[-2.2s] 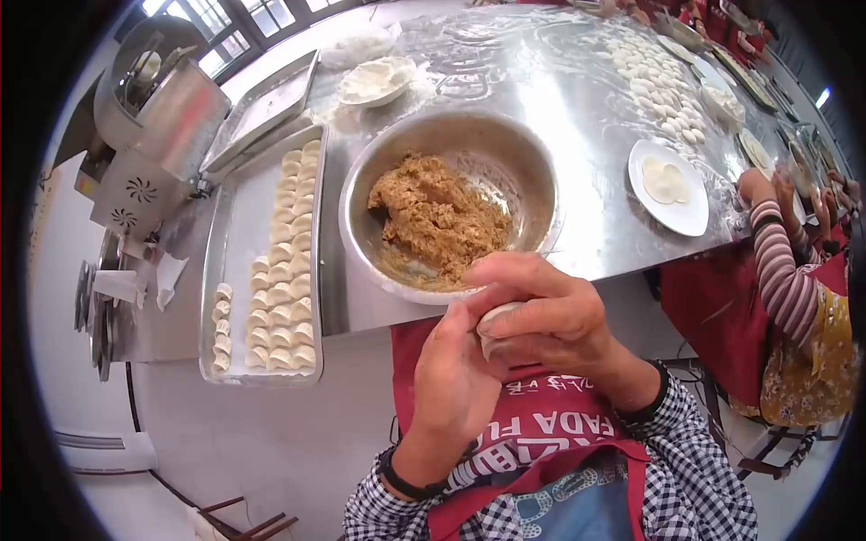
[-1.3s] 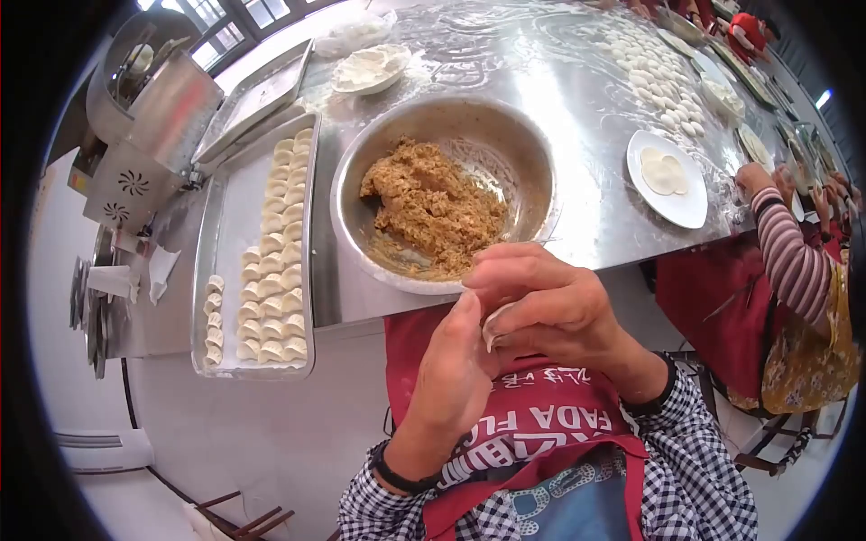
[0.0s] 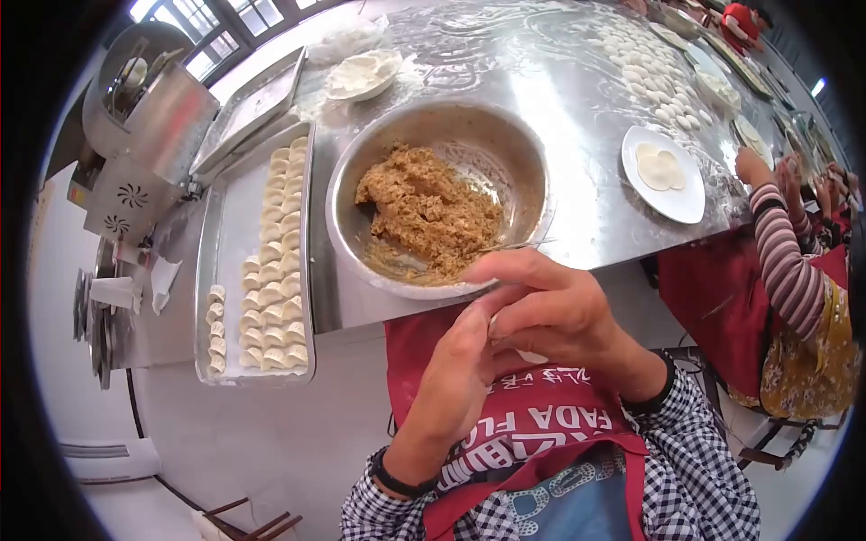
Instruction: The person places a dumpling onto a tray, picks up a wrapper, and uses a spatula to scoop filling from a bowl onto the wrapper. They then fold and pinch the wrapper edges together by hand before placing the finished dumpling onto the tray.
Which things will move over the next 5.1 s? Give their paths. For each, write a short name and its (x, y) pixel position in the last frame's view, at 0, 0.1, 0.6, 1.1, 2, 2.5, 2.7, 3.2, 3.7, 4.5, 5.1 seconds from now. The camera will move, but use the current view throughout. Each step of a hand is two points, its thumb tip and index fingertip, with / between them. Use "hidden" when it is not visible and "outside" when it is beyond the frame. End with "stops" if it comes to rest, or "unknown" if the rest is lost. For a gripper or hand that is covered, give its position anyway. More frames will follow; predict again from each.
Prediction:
pleated dumpling: (494, 327) (510, 334) (506, 333) (503, 323) (477, 339) (472, 342) (476, 348) (471, 341) (465, 342) (470, 346) (464, 358)
left hand: (479, 306)/(522, 288) (472, 310)/(517, 283) (471, 312)/(523, 290) (453, 293)/(512, 273) (440, 295)/(480, 270) (426, 307)/(465, 280) (434, 306)/(472, 278) (428, 300)/(466, 273) (422, 303)/(460, 276) (432, 301)/(468, 271) (428, 321)/(464, 297)
right hand: (502, 347)/(497, 327) (502, 337)/(489, 312) (509, 354)/(505, 334) (500, 328)/(500, 308) (483, 332)/(481, 312) (487, 340)/(486, 320) (490, 343)/(486, 321) (482, 337)/(480, 309) (484, 329)/(483, 308) (485, 337)/(492, 316) (476, 362)/(484, 328)

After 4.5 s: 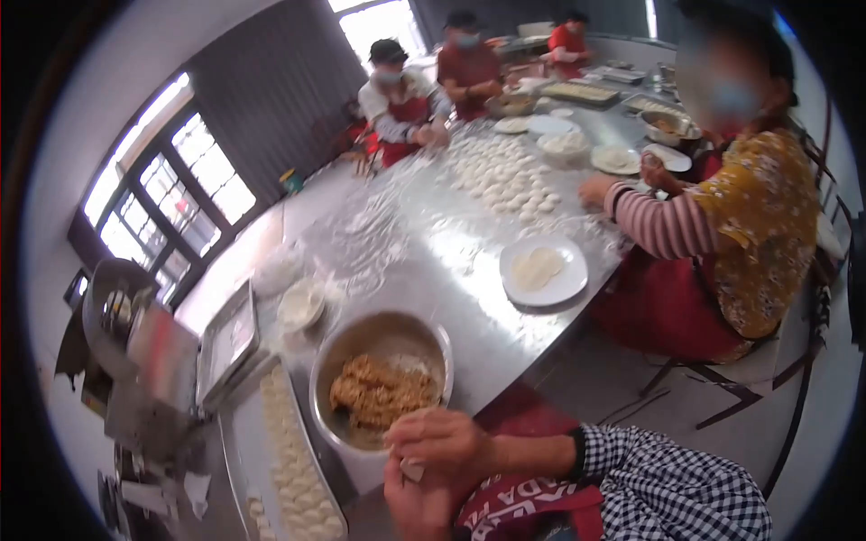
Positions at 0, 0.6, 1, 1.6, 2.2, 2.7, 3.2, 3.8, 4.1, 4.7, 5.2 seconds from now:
pleated dumpling: (413, 469) (381, 478) (387, 473) (383, 475) (393, 470) (399, 468) (405, 465) (393, 467) (391, 474) (373, 473) (290, 505)
left hand: (386, 453)/(400, 430) (381, 463)/(393, 445) (381, 462)/(400, 437) (382, 464)/(409, 443) (389, 459)/(422, 437) (396, 454)/(429, 432) (386, 453)/(416, 431) (379, 456)/(406, 432) (374, 459)/(399, 435) (374, 460)/(391, 433) (295, 508)/(292, 490)
right hand: (411, 461)/(406, 449) (407, 474)/(395, 456) (407, 477)/(397, 457) (420, 479)/(409, 465) (427, 474)/(418, 465) (431, 475)/(425, 468) (431, 469)/(412, 452) (412, 471)/(402, 449) (410, 483)/(397, 454) (402, 459)/(395, 443) (419, 435)/(403, 424)

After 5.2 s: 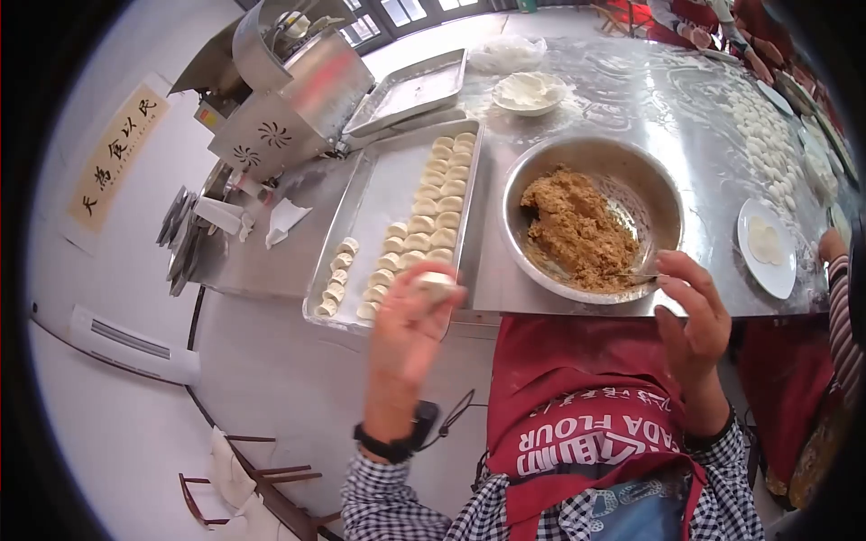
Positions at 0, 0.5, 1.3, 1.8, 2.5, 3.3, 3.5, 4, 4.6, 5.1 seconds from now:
pleated dumpling: (434, 285) (356, 217) (402, 213) hidden hidden hidden (402, 214) stops
round dumpling wrapper: hidden hidden hidden hidden (756, 241) (761, 233) (725, 247) (666, 289) (639, 301) (584, 349)
left hand: (427, 291)/(437, 265) (357, 216)/(359, 209) (397, 213)/(404, 205) (393, 218)/(392, 204) (434, 250)/(441, 241) (606, 275)/(610, 258) (662, 283)/(667, 269) (653, 297)/(650, 274) (634, 301)/(637, 283) (580, 346)/(581, 325)
right hand: (657, 304)/(664, 281) (690, 272)/(689, 251) (701, 255)/(697, 237) (764, 241)/(764, 229) (761, 232)/(760, 230) (771, 217)/(766, 205) (747, 246)/(743, 222) (689, 296)/(698, 273) (688, 295)/(691, 276) (669, 281)/(669, 264)

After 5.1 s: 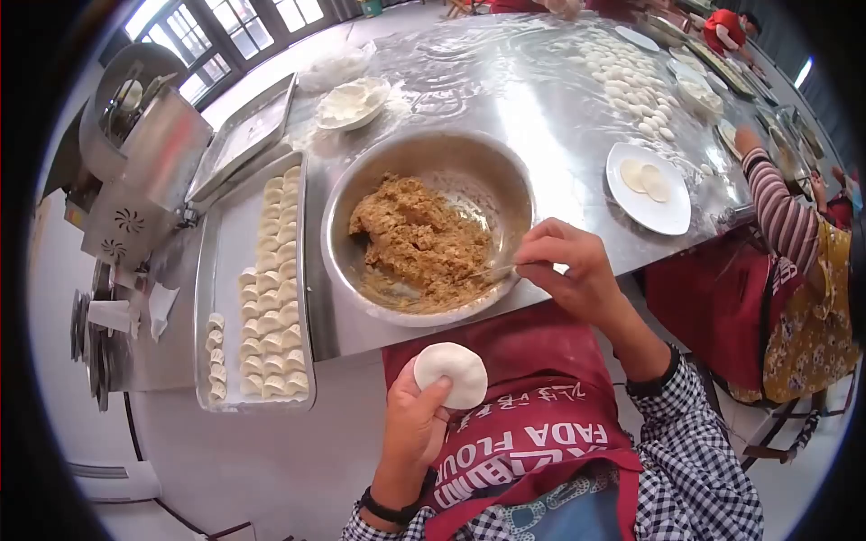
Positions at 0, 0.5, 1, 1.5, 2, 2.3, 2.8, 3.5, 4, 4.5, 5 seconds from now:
round dumpling wrapper: (451, 375) (436, 375) (435, 374) (432, 371) (427, 365) (427, 363) (421, 364) (414, 361) (412, 357) (419, 360) (421, 365)
flat metal spatula: (503, 270) (486, 236) (500, 247) (498, 262) (483, 273) (481, 284) (446, 367) (448, 358) (438, 374) (433, 362) (471, 370)
left hand: (444, 374)/(440, 349) (425, 361)/(436, 349) (425, 359)/(435, 348) (421, 358)/(431, 345) (408, 355)/(421, 338) (393, 351)/(418, 336) (385, 348)/(421, 333) (384, 350)/(411, 333) (382, 349)/(406, 331) (385, 349)/(415, 331) (385, 349)/(417, 333)
right hand: (526, 272)/(519, 254) (499, 216)/(497, 215) (515, 231)/(509, 225) (510, 243)/(505, 243) (508, 245)/(500, 244) (523, 253)/(512, 252) (509, 398)/(500, 387) (514, 388)/(507, 377) (500, 402)/(491, 395) (498, 394)/(490, 384) (515, 359)/(508, 353)

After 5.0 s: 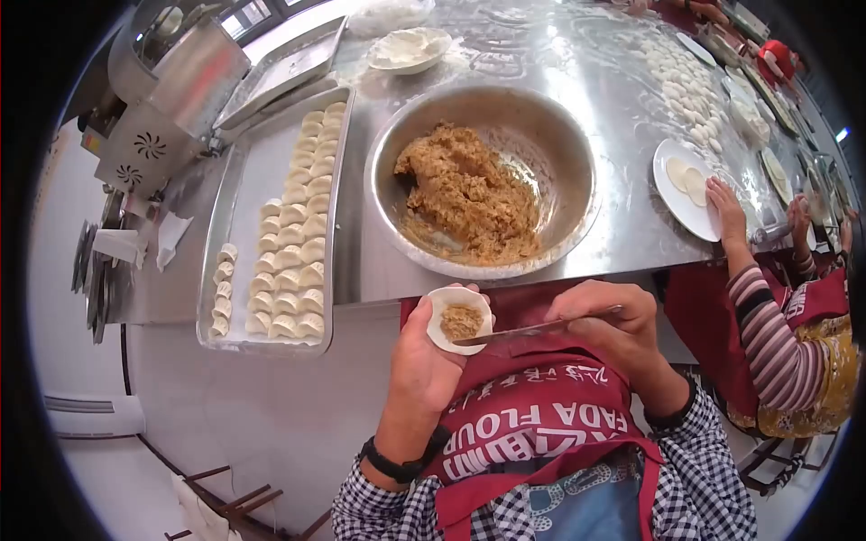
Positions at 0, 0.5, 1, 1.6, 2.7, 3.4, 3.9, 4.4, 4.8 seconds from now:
round dumpling wrapper: (459, 321) (464, 328) (484, 325) (499, 315) (504, 319) (506, 319) (509, 310) (513, 312) (515, 316)
flat metal spatula: (528, 330) (574, 228) (557, 233) (600, 224) stops
left hand: (422, 298)/(458, 286) (433, 299)/(462, 294) (455, 298)/(486, 287) (467, 286)/(499, 270) (521, 331)/(517, 289) (531, 324)/(518, 288) (535, 320)/(517, 274) (530, 318)/(515, 271) (532, 324)/(518, 280)
right hand: (571, 326)/(565, 318) (618, 230)/(615, 218) (576, 244)/(575, 237) (601, 290)/(606, 260) (555, 311)/(568, 290) (537, 321)/(549, 301) (532, 313)/(544, 275) (537, 307)/(550, 291) (539, 310)/(552, 295)

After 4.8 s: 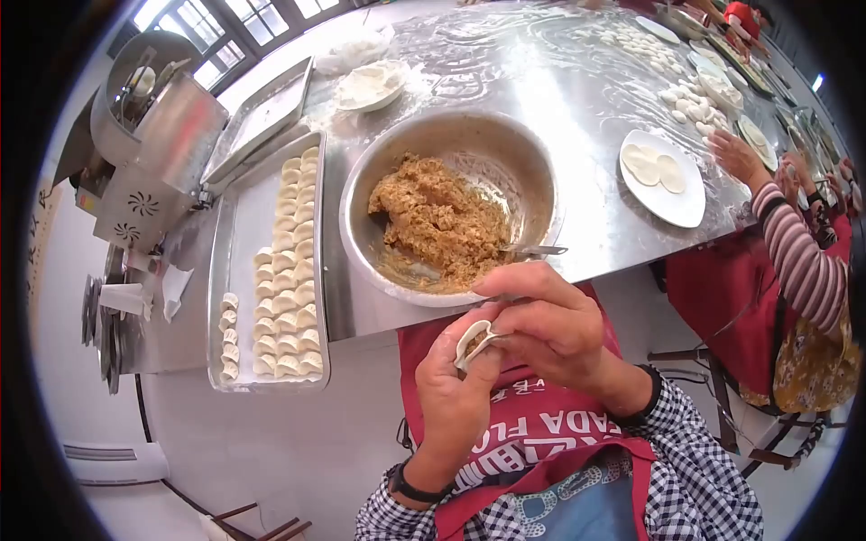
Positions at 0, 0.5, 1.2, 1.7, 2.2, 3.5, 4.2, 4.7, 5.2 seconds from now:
right hand: (495, 335)/(502, 321) (492, 352)/(503, 332) (492, 344)/(501, 326) (491, 337)/(495, 323) stops

